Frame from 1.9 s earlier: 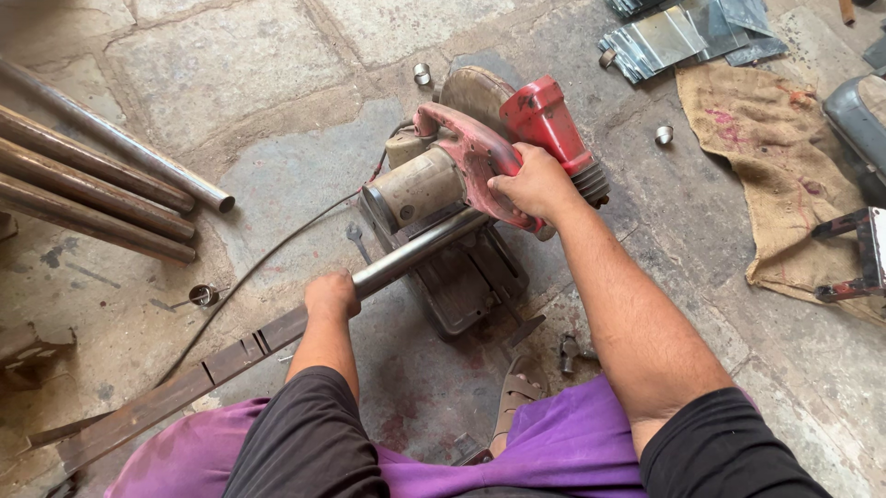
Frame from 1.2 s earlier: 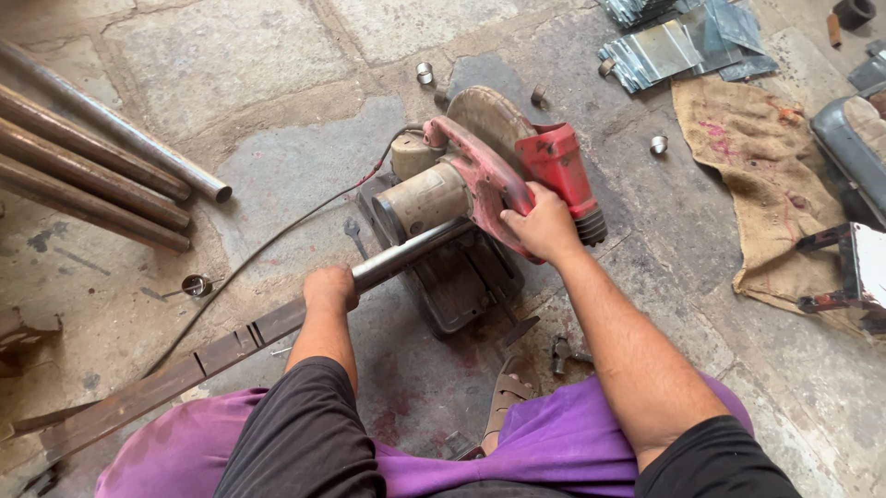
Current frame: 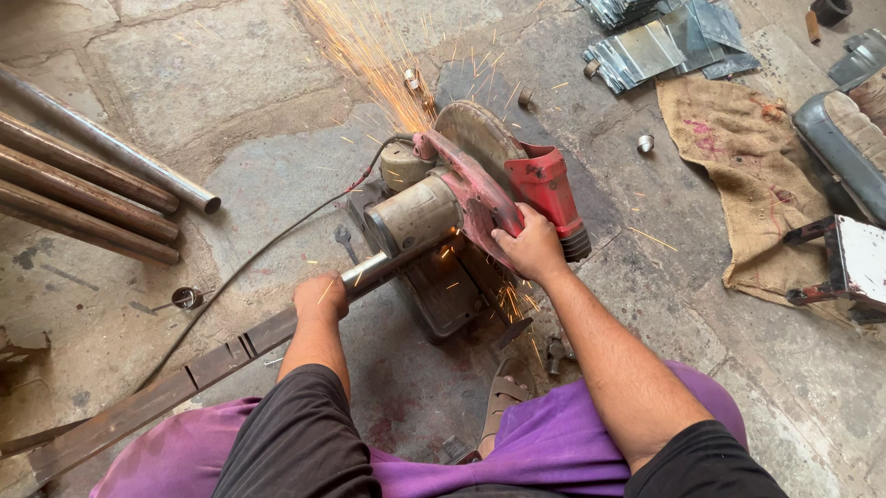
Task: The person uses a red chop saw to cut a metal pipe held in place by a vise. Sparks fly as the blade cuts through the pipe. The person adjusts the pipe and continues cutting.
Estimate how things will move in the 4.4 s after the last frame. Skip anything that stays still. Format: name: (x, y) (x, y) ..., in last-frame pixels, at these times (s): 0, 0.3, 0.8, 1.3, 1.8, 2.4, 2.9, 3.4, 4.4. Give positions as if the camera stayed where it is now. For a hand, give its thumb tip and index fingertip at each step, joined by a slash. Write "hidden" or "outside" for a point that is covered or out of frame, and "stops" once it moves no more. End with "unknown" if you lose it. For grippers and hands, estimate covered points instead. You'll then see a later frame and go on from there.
red chop saw: (467, 202) (466, 203) (466, 206) (468, 209) (469, 210) (468, 213) (468, 214) (469, 177) (466, 177)
shiny steel pipe: (385, 264) (379, 266) (373, 268) (369, 271) (370, 271) (367, 271) (368, 271) (398, 252) (403, 249)
left hand: (333, 301)/(333, 288) (332, 297)/(333, 285) (332, 299)/(331, 283) (332, 300)/(332, 282) (332, 299)/(332, 283) (332, 299)/(332, 282) (334, 299)/(333, 282) (337, 300)/(336, 282) (355, 295)/(344, 280)
right hand: (493, 232)/(507, 210) (494, 234)/(506, 212) (495, 239)/(506, 218) (496, 247)/(507, 226) (496, 252)/(508, 230) (496, 256)/(507, 236) (496, 260)/(508, 238) (493, 203)/(503, 182) (485, 190)/(501, 171)

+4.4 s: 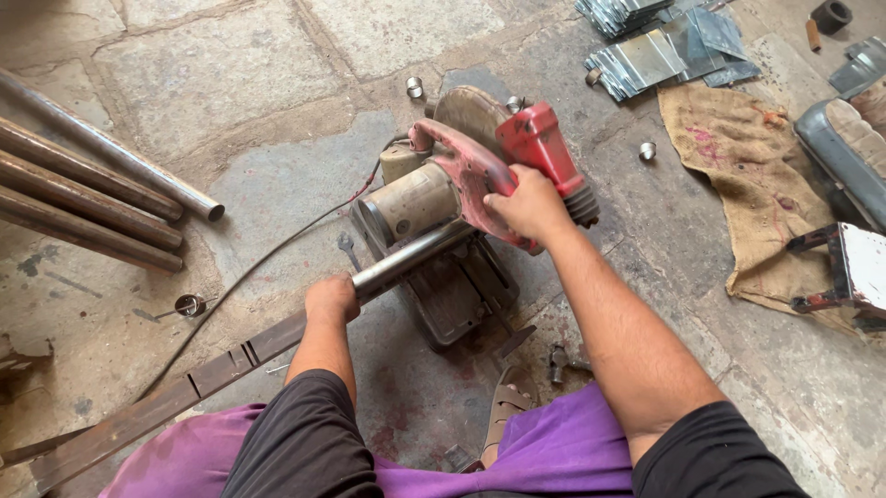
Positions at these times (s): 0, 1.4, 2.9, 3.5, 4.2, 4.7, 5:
red chop saw: (468, 187) (467, 204) (470, 208) stops
shiny steel pipe: (406, 257) (386, 269) (379, 272) (376, 274) stops
right hand: (487, 199)/(503, 180) (493, 236)/(510, 214) (495, 239)/(509, 219) (495, 243)/(508, 223) (493, 246)/(507, 227) stops

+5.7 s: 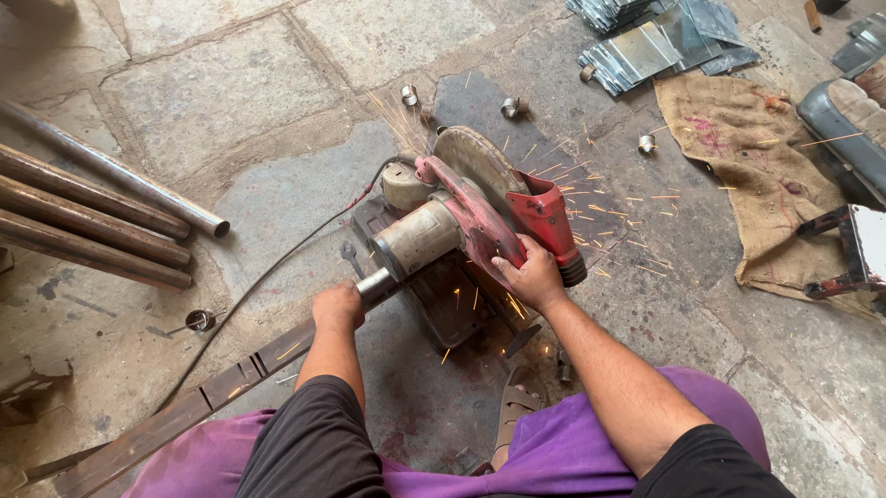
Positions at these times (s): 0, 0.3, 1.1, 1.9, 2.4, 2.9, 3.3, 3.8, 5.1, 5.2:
red chop saw: (468, 223) (468, 223) (467, 226) (469, 229) (465, 228) (462, 198) (457, 188) (457, 189) (458, 207) (458, 209)
shiny steel pipe: (375, 284) (375, 284) (375, 283) (376, 283) (374, 288) (407, 266) (411, 265) (413, 265) (401, 273) (400, 274)
right hand: (494, 260)/(507, 238) (494, 261)/(508, 239) (495, 264)/(509, 244) (497, 269)/(508, 248) (493, 266)/(505, 242) (483, 216)/(491, 193) (474, 199)/(484, 182) (473, 201)/(485, 187) (486, 234)/(501, 210) (487, 237)/(501, 211)

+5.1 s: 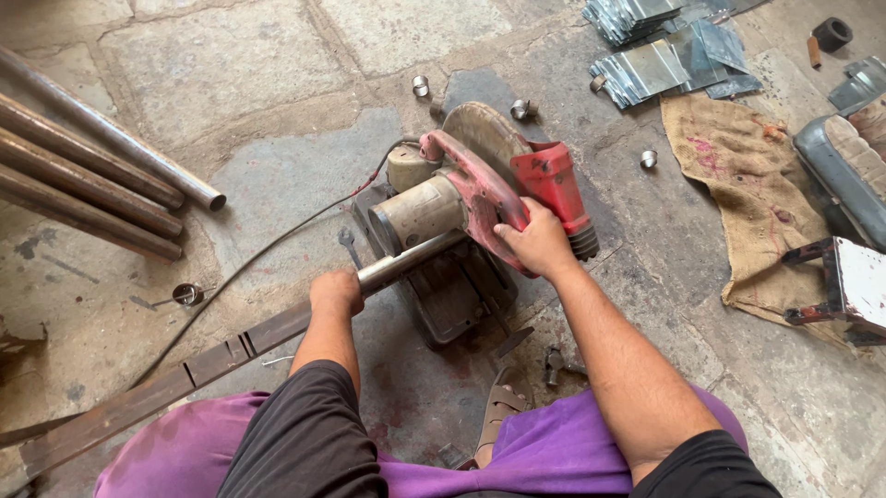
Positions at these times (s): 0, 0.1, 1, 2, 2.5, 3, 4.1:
shiny steel pipe: (401, 261) (400, 262) (395, 264) (386, 266) (376, 270) stops
right hand: (496, 228)/(511, 205) (496, 231)/(512, 207) (497, 234)/(510, 212) (498, 237)/(516, 212) (498, 240)/(510, 219) (499, 246)/(510, 224) (498, 256)/(509, 233)

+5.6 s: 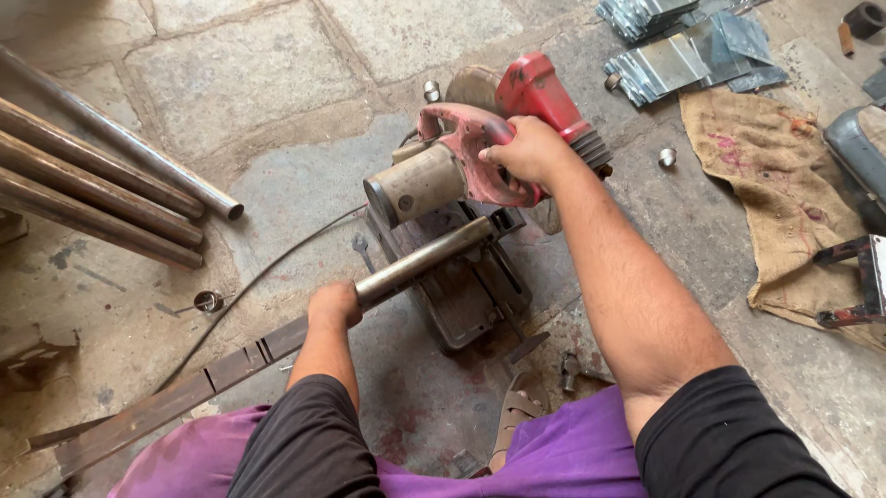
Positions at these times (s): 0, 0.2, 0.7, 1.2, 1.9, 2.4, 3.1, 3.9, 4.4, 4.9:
red chop saw: (476, 169) (477, 170) (473, 172) (477, 196) (480, 208) (482, 209) stops
shiny steel pipe: (418, 260) (419, 262) (423, 257) (416, 261) (398, 271) (394, 273) (393, 273) (385, 275) stops
left hand: (352, 310)/(350, 296) (361, 312)/(351, 295) (371, 303)/(359, 289) stops
right hand: (483, 157)/(489, 150) (484, 159)/(491, 152) (480, 167)/(490, 157) (497, 215)/(517, 187) (503, 241)/(526, 211) (505, 242)/(527, 214) (506, 243)/(527, 215) (506, 246)/(521, 223) stops

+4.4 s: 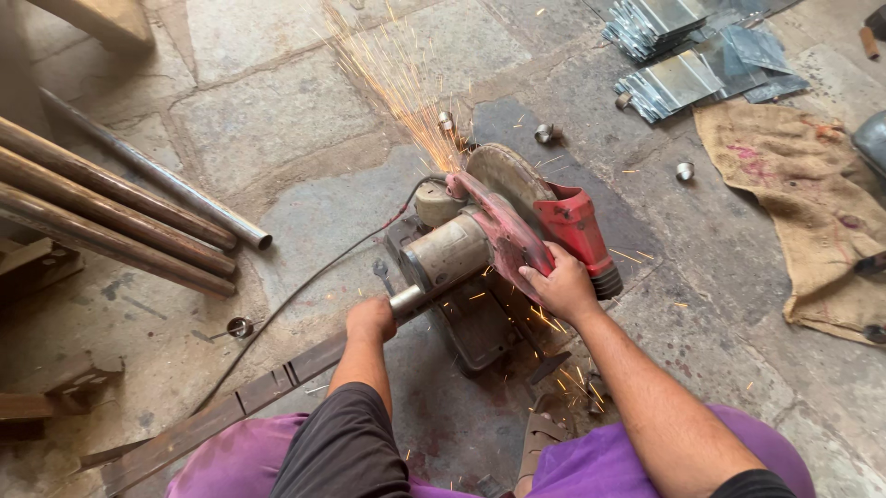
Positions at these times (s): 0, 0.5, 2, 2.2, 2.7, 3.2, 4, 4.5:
right hand: (522, 269)/(537, 246) (523, 271)/(538, 248) (524, 280)/(539, 258) (524, 281)/(539, 259) stops

